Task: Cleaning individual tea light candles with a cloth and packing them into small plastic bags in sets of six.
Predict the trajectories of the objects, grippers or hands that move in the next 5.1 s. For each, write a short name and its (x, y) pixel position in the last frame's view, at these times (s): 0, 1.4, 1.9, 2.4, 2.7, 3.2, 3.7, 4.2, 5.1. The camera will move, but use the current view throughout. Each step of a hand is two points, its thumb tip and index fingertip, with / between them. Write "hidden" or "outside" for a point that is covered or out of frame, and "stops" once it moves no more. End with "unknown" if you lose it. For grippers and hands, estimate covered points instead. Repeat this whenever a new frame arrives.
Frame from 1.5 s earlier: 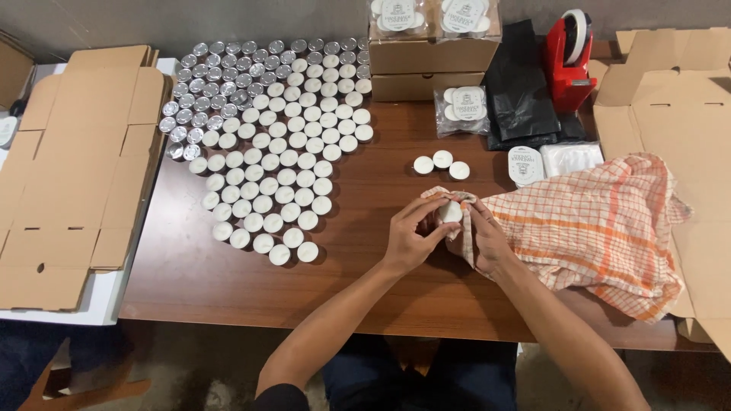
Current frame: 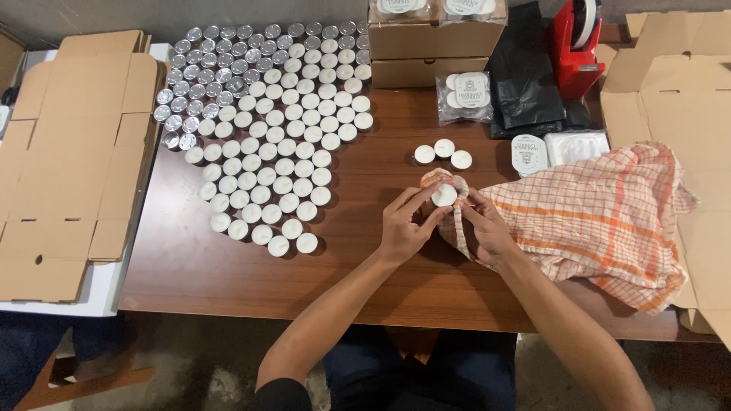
orange checkered cloth: (580, 223) (581, 224) (583, 224) (582, 223) (582, 225) (582, 225) (594, 227) (605, 230) (698, 207)
white tea light candle: (444, 195) (452, 204) (447, 202) (444, 197) (444, 198) (443, 196) (420, 179) (425, 174) (426, 177)
left hand: (448, 205)/(441, 183) (453, 215)/(446, 194) (453, 213)/(444, 189) (449, 208)/(440, 188) (449, 208)/(440, 189) (446, 207)/(437, 187) (428, 190)/(415, 172) (428, 183)/(405, 158) (408, 185)/(408, 170)
right hand: (459, 203)/(455, 188) (462, 206)/(456, 200) (466, 199)/(463, 200) (454, 204)/(451, 194) (456, 202)/(455, 195) (453, 200)/(453, 199) (515, 190)/(519, 192) (578, 236)/(596, 224) unknown

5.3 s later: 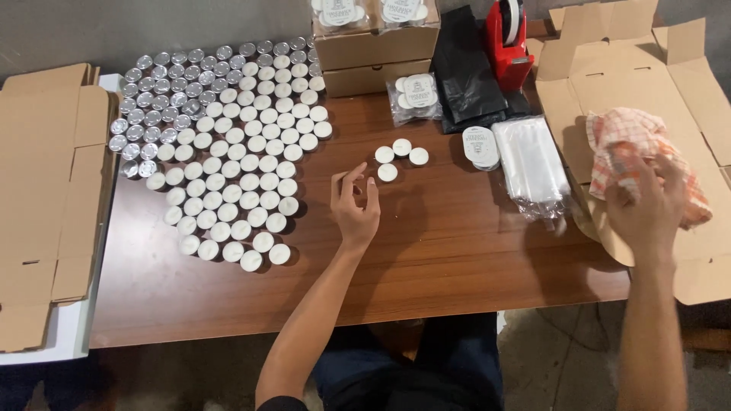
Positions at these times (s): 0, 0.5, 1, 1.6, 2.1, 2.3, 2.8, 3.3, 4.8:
small clear plastic bag: hidden hidden hidden hidden hidden hidden (552, 201) (606, 226) (383, 189)
left hand: (368, 180)/(366, 166) (372, 183)/(371, 170) (458, 220)/(463, 211) (531, 212)/(532, 198) (541, 218)/(539, 198) (547, 215)/(539, 195) (549, 204)/(537, 186) (550, 203)/(535, 188) (367, 187)/(365, 185)
right hand: (618, 184)/(625, 157) (551, 215)/(549, 204) (554, 193)/(553, 193) (555, 204)/(553, 198) (561, 200)/(549, 195) (558, 195)/(556, 198) (568, 205)/(561, 195) (659, 236)/(654, 231) (408, 176)/(417, 179)

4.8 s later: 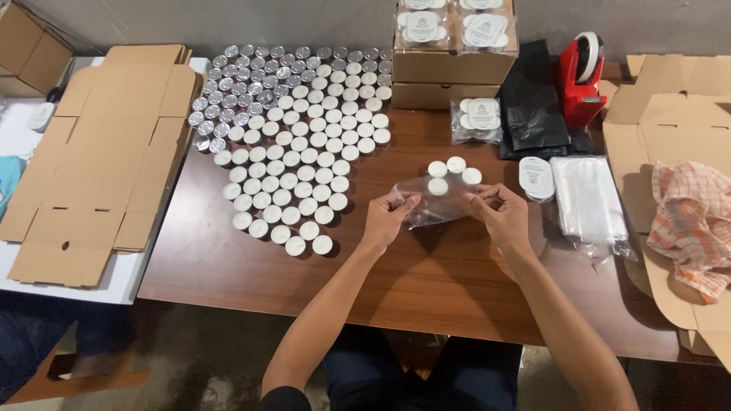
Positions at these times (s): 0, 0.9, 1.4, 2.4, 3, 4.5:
white tea light candle: (437, 186) (437, 186) (438, 187) (455, 211) (438, 217) (426, 216)
small clear plastic bag: (436, 202) (428, 197) (418, 195) (441, 211) (441, 211) (447, 207)
left hand: (420, 198)/(418, 195) (412, 194)/(411, 198) (410, 187)/(410, 192) (432, 212)/(434, 202) (419, 201)/(431, 192) (422, 208)/(429, 197)
right hand: (464, 193)/(473, 198) (478, 193)/(465, 197) (439, 199)/(447, 182) (459, 223)/(455, 199) (458, 216)/(446, 206) (460, 217)/(440, 211)

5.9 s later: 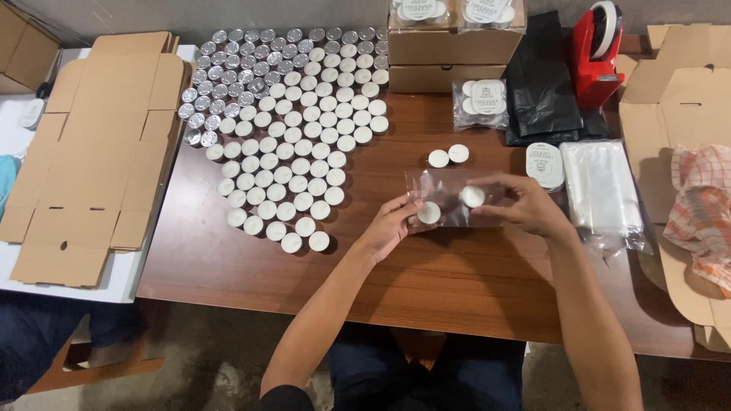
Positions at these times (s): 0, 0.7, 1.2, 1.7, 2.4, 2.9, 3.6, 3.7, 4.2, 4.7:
white tea light candle: (428, 212) (428, 215) (431, 219) (415, 205) (418, 208) (419, 207) (425, 213) (426, 214) (423, 212) (413, 207)
white tea light candle: (472, 196) (442, 194) (432, 196) (412, 184) (414, 186) (415, 185) (422, 191) (423, 193) (418, 190) (407, 187)
white tea light candle: (458, 153) (458, 153) (458, 153) (458, 153) (479, 157) (478, 184) (452, 207) (449, 211) (446, 206) (435, 202)
small clear plastic bag: (450, 200) (450, 203) (451, 207) (442, 188) (445, 190) (443, 190) (447, 197) (448, 198) (445, 193) (434, 187)
left hand: (423, 203)/(430, 194) (426, 213)/(432, 195) (426, 206)/(433, 197) (411, 184)/(421, 182) (410, 186)/(420, 188) (406, 189)/(415, 187) (420, 195)/(422, 188) (421, 197)/(422, 189) (419, 198)/(422, 192) (412, 192)/(415, 186)
right hand: (473, 213)/(472, 183) (463, 208)/(461, 202) (467, 206)/(448, 199) (487, 169)/(485, 162) (474, 169)/(488, 150) (480, 202)/(477, 170) (475, 201)/(458, 191) (475, 201)/(455, 198) (491, 186)/(460, 198) (452, 175)/(461, 157)

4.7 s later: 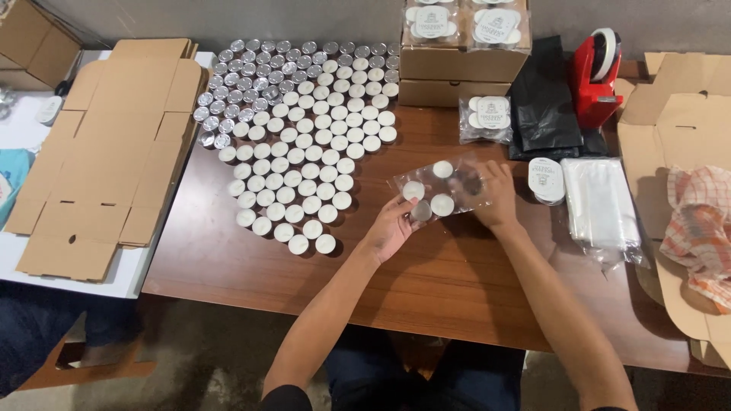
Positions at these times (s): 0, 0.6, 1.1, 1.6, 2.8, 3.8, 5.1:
white tea light candle: (419, 210) (419, 209) (427, 213) (429, 217) (439, 207) (472, 207) (469, 210)
white tea light candle: (413, 191) (412, 189) (423, 193) (427, 196) (422, 199) (448, 204) (448, 208)
white tea light candle: (442, 204) (439, 204) (451, 209) (454, 213) (455, 194) (479, 192) (474, 195)
white tea light candle: (442, 169) (498, 159) (478, 186) (454, 191) (436, 183) (457, 190) (453, 194)
small clear plastic bag: (440, 192) (440, 190) (449, 198) (452, 200) (443, 183) (463, 190) (460, 191)
white printed label card: (546, 178) (546, 178) (546, 178) (546, 178) (546, 178) (546, 178) (523, 133)
left hand: (419, 196)/(421, 190) (420, 193)/(419, 189) (429, 201)/(429, 194) (432, 207)/(435, 195) (426, 195)/(428, 177) (443, 192)/(449, 182) (441, 192)/(448, 186)
right hand: (456, 182)/(465, 166) (492, 174)/(504, 151) (481, 201)/(479, 173) (465, 207)/(464, 200) (462, 177)/(458, 176) (484, 182)/(479, 178) (539, 130)/(549, 113)

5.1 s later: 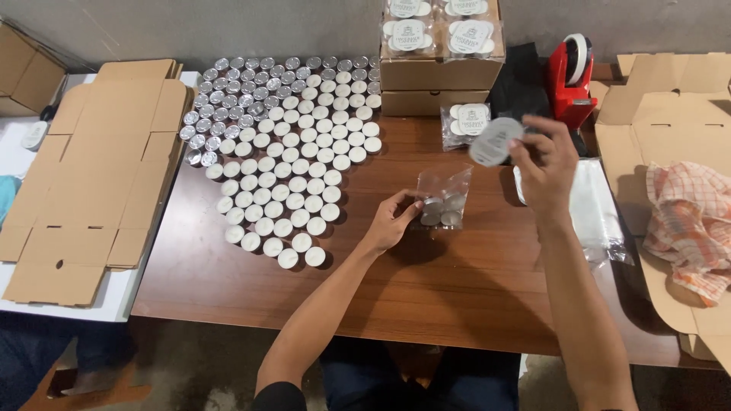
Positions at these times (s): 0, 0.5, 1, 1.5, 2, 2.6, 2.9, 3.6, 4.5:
white printed label card: (497, 142) (451, 172) (443, 192) (444, 208) (441, 219) (441, 216) (441, 214) (442, 214) (443, 220)
left hand: (424, 201)/(429, 195) (424, 201)/(430, 197) (425, 202)/(430, 198) (429, 206)/(433, 196) (427, 207)/(432, 199) (421, 199)/(427, 195) (419, 203)/(424, 198) (416, 204)/(417, 199) (417, 206)/(416, 215)
right hand: (513, 138)/(521, 121) (460, 162)/(457, 150) (451, 183)/(447, 178) (451, 195)/(445, 180) (447, 201)/(444, 199) (474, 175)/(477, 155) (455, 202)/(452, 198) (465, 197)/(465, 194) (472, 193)/(472, 207)

